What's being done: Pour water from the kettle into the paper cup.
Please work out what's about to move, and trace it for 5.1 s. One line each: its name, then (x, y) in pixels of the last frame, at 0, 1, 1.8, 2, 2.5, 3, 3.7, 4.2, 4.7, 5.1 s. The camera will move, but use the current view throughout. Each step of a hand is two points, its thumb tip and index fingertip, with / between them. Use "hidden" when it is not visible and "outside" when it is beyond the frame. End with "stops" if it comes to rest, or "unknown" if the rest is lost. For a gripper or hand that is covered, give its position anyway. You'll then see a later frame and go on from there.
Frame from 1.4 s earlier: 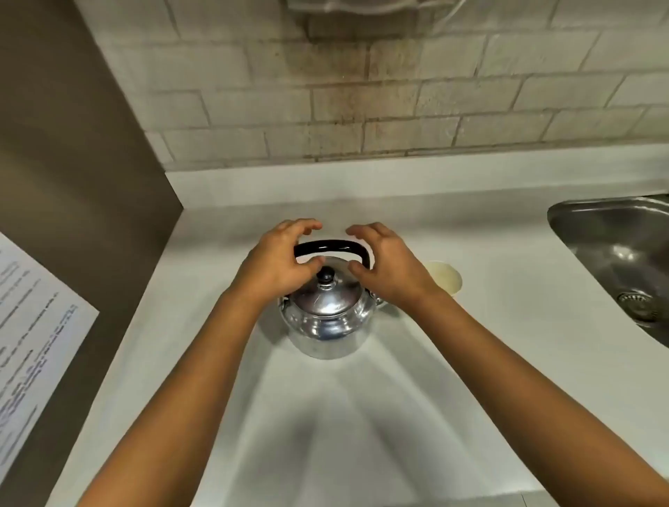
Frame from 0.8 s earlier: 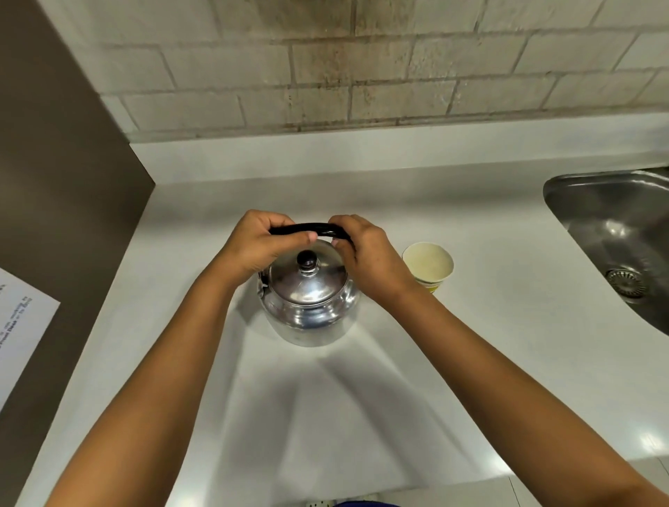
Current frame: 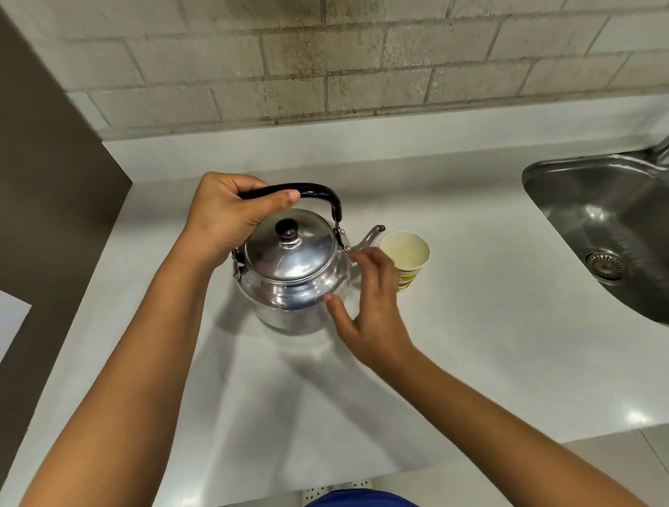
silver kettle with black handle: (292, 266) (310, 244) (317, 237) stops
left hand: (301, 190)/(290, 198) (378, 177)/(353, 181) (409, 181)/(382, 179) (408, 180)/(381, 178) (408, 181)/(380, 177) (413, 181)/(384, 176) (414, 181)/(383, 174) stops
right hand: (327, 292)/(346, 253) (319, 290)/(354, 248) (316, 285)/(349, 247) stops

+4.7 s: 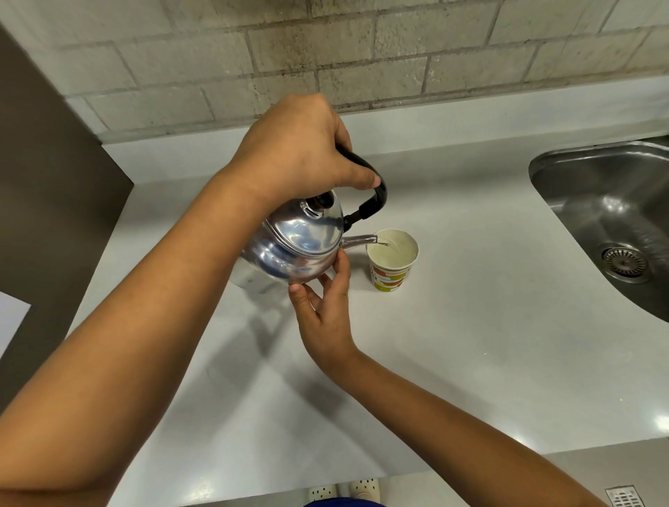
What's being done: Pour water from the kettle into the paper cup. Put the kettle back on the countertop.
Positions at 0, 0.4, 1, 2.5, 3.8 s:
silver kettle with black handle: (292, 237) (291, 239) (285, 243) (262, 274) (265, 285)
left hand: (389, 176)/(359, 168) (388, 178)/(358, 170) (356, 177)/(334, 177) (263, 193)/(253, 196) (264, 218)/(258, 221)
right hand: (293, 281)/(329, 240) (292, 282)/(329, 241) (294, 290)/(334, 249) (287, 202)/(269, 181) (289, 226)/(272, 208)

